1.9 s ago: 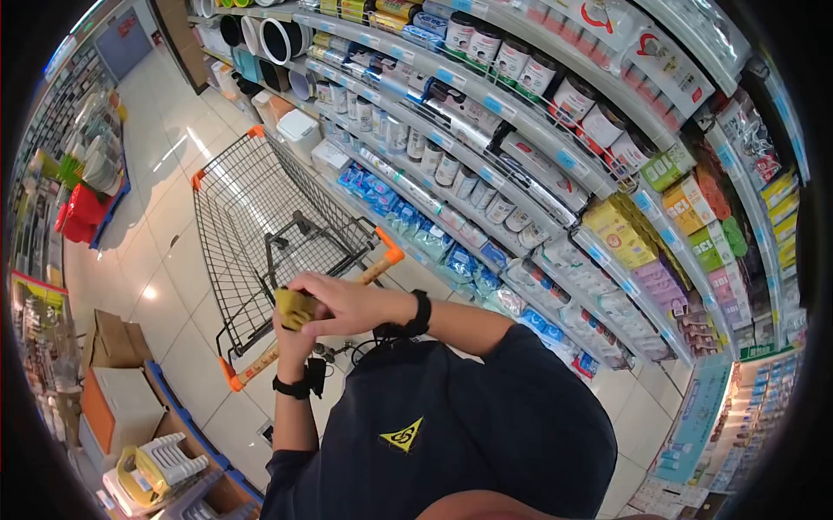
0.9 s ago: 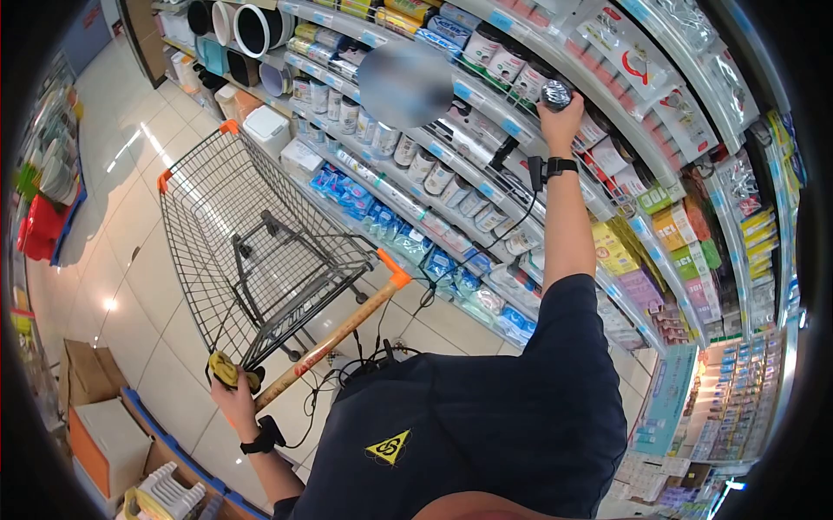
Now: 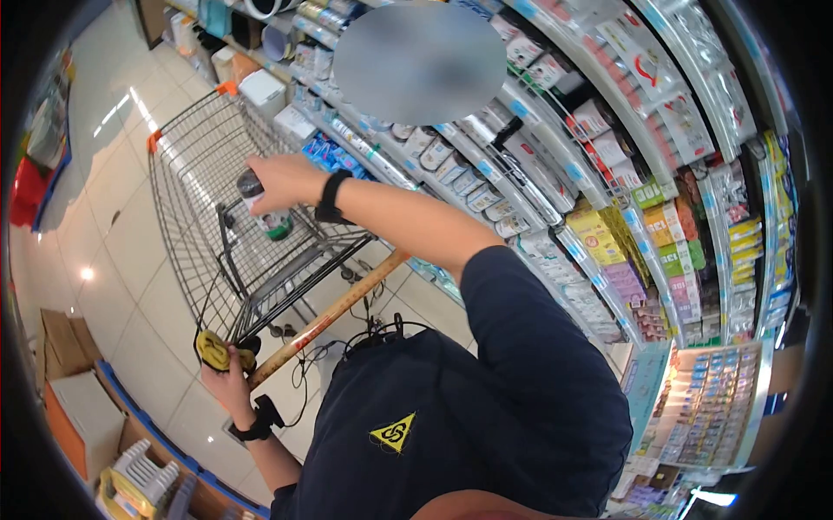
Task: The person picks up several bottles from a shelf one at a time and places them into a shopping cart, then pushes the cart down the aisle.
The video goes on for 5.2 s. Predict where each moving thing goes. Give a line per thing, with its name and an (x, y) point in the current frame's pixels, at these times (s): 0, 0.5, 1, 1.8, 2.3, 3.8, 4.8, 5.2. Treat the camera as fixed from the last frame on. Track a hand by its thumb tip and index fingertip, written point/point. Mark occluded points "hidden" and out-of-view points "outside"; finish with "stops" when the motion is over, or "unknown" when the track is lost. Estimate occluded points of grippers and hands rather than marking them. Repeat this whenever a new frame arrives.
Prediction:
wire shopping cart with orange corners: (247, 227) (151, 293) (158, 265) (270, 224) (277, 222) (266, 231) (265, 213) (243, 232)
yellow cloth: (213, 350) (224, 372) (226, 371) (221, 361) (220, 357) (226, 361) stops
white bottle with dark lid and green base: (264, 204) (278, 227) (293, 240) (243, 284) stops
white bottle with dark lid and green base: hidden hidden hidden (546, 69) (547, 72) (232, 255) stops
white bottle with dark lid and green base: (523, 49) (523, 49) (523, 49) (523, 49) (523, 49) (523, 49) (522, 49) (373, 175)
left hand: (229, 346)/(224, 346) (239, 367)/(222, 363) (243, 369)/(224, 360) (237, 358)/(228, 357) (237, 354)/(229, 356) (243, 363)/(227, 355) (245, 356)/(227, 348) (247, 356)/(226, 347)
right hand: (259, 212)/(256, 167) (275, 237)/(266, 208) (303, 246)/(308, 230) (549, 64)/(577, 79) (547, 78)/(571, 71) (548, 54)/(551, 58) (522, 62)/(543, 42) (377, 192)/(369, 151)

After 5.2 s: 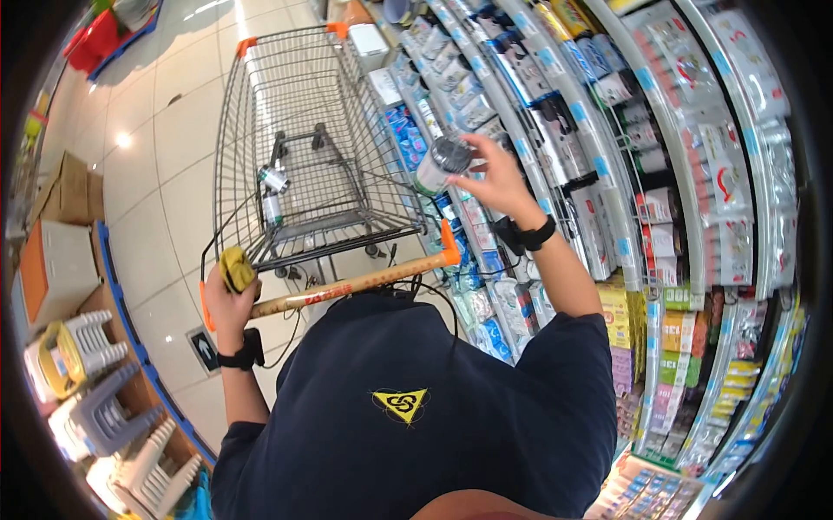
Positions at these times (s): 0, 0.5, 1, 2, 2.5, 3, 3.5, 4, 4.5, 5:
wire shopping cart with orange corners: (312, 156) (294, 159) (328, 157) (292, 179) (328, 153) (327, 155) (338, 154) (328, 159) (319, 159) (331, 154)
white bottle with dark lid and green base: (442, 164) (300, 207) stops
white bottle with dark lid and green base: (612, 88) (612, 88) (615, 89) (459, 149) (291, 189) stops
white bottle with dark lid and green base: hidden hidden hidden hidden hidden (633, 134) (621, 114) (523, 101) (339, 121) (339, 121)
left hand: (253, 276)/(237, 258) (249, 283)/(234, 264) (252, 278)/(236, 259) (246, 271)/(231, 260) (243, 270)/(230, 252) (244, 265)/(230, 253) (244, 265)/(232, 256) (249, 266)/(234, 251) (246, 266)/(232, 252) (243, 261)/(229, 248)
right hand: (453, 179)/(462, 139) (449, 173)/(450, 165) (632, 100)/(642, 109) (455, 167)/(458, 127) (509, 152)/(513, 138) (638, 122)/(651, 123) (631, 119)/(653, 122) (547, 115)/(576, 93) (429, 174)/(425, 143) (635, 147)/(652, 153)

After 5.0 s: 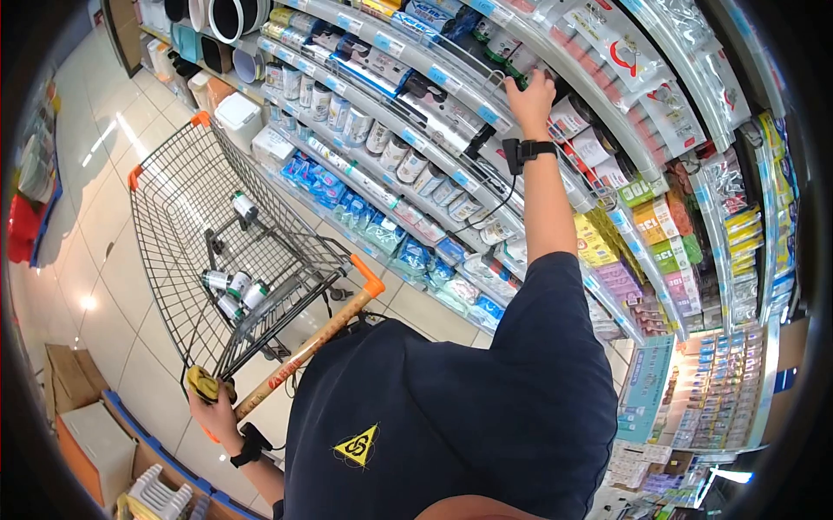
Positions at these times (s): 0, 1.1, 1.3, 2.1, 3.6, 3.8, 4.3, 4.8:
wire shopping cart with orange corners: (234, 253) (226, 243) (226, 243) (215, 256) (236, 247) (230, 242) (217, 254) (201, 288)
white bottle with dark lid and green base: (531, 73) (514, 72) (504, 72) (329, 259) (274, 272) stops
white bottle with dark lid and green base: hidden hidden hidden hidden (545, 65) (538, 61) (519, 77) (333, 235)
right hand: (509, 77)/(531, 72) (512, 75)/(531, 51) (494, 79)/(519, 52) (327, 263)/(309, 254) (517, 54)/(529, 49) (513, 68)/(527, 44) (488, 98)/(502, 65) (309, 269)/(280, 252)

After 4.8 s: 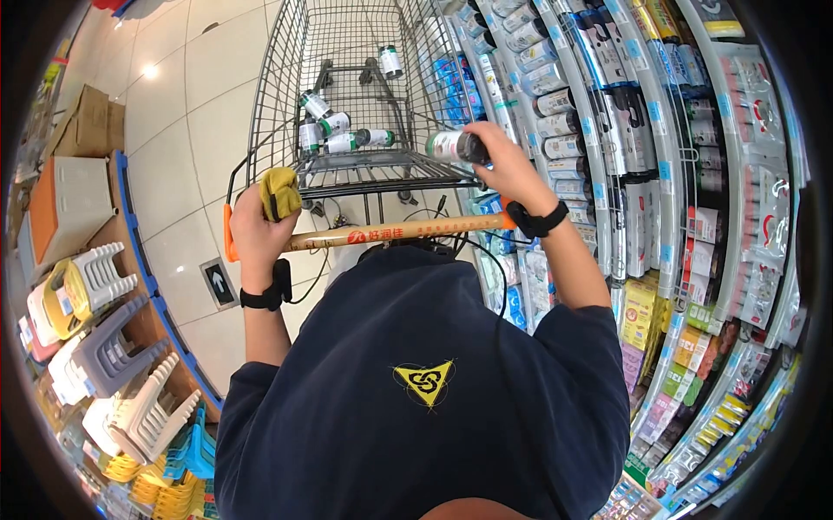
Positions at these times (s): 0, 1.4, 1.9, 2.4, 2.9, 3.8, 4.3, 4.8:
wire shopping cart with orange corners: (358, 97) (409, 77) (416, 79) (409, 81) (393, 75) (398, 69) (397, 81) (387, 90)
yellow cloth: (279, 192) (271, 183) (271, 185) (268, 185) (274, 184) (279, 193) (271, 195) (255, 204)
white bottle with dark lid and green base: (457, 147) (402, 128) stops
white bottle with dark lid and green base: hidden (706, 141) (707, 141) (711, 149) (654, 115) (459, 128) stops
left hand: (292, 207)/(278, 189) (289, 191)/(273, 182) (293, 187)/(274, 184) (288, 190)/(270, 183) (289, 195)/(273, 181) (296, 205)/(282, 185) (287, 202)/(270, 181) (271, 210)/(255, 196)
right hand: (477, 165)/(468, 129) (707, 129)/(714, 124) (704, 138)/(717, 132) (702, 154)/(716, 141) (641, 141)/(667, 123) (526, 141)/(523, 126) (713, 149)/(719, 157) (714, 162)/(720, 174)

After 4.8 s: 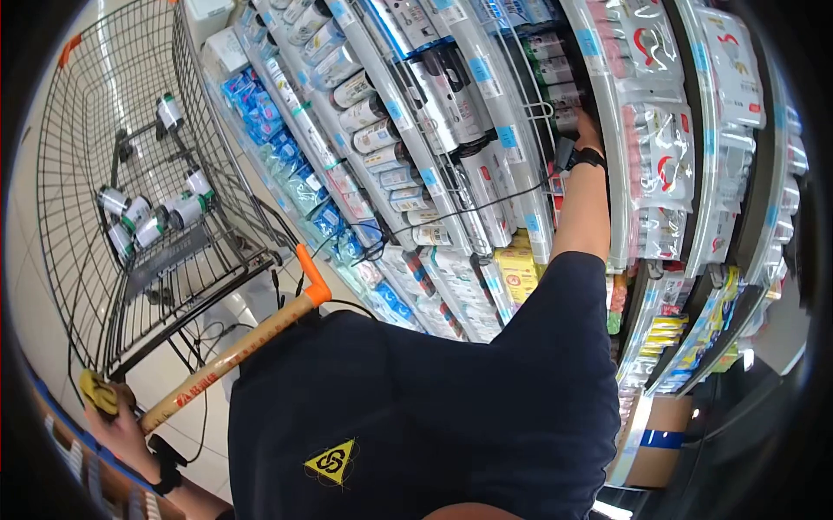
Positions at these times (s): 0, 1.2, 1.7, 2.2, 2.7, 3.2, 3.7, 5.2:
wire shopping cart with orange corners: (143, 182) (101, 238) (109, 213) (110, 220) (110, 235) (134, 279) (166, 265) (172, 210)
yellow cloth: (99, 393) (103, 386) (107, 390) (106, 396) (121, 399) (159, 422) (191, 502) hidden
white bottle with dark lid and green base: (570, 120) (567, 125) (213, 212) (135, 228) stops
left hand: (112, 390)/(94, 383) (117, 385)/(92, 374) (123, 392)/(99, 374) (123, 395)/(101, 385) (138, 404)/(117, 391) (183, 423)/(161, 415) (208, 507)/(194, 487) unknown
right hand: (573, 100)/(581, 108) (555, 133)/(590, 120) (224, 254)/(210, 196) (201, 244)/(192, 201) (266, 322)/(279, 297) (305, 303)/(316, 296) (315, 360)/(364, 331) (71, 238)/(95, 240)

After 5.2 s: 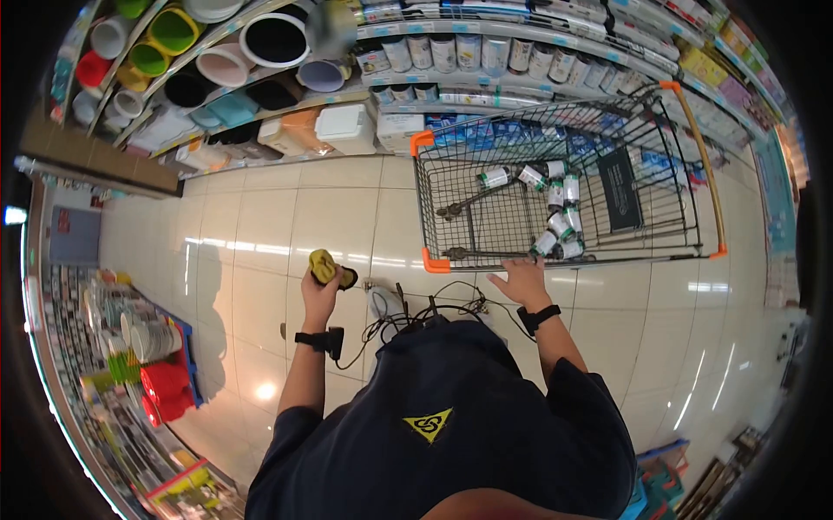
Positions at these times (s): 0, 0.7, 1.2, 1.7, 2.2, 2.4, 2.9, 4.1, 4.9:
wire shopping cart with orange corners: (553, 188) (558, 213) (600, 240) (624, 271) (615, 274) (629, 268) stops
yellow cloth: (321, 266) (437, 175) (490, 201) (543, 170) (542, 76) (574, 83) (663, 155) (662, 228) (503, 31)
white bottle with dark lid and green base: (493, 178) (493, 178) (493, 178) (493, 178) (493, 178) (493, 178) (493, 178) (620, 264) (646, 19)
left hand: (341, 270)/(334, 265) (442, 184)/(442, 174) (486, 213)/(486, 209) (537, 182)/(552, 168) (543, 87)/(548, 81) (573, 93)/(579, 87) (656, 159)/(671, 163) (655, 226)/(660, 223) (510, 43)/(509, 27)
right hand: (492, 276)/(508, 262) (528, 275)/(536, 290) (522, 298)/(537, 306) (528, 329)/(523, 340) (540, 311)/(538, 322) (674, 239)/(672, 241) unknown

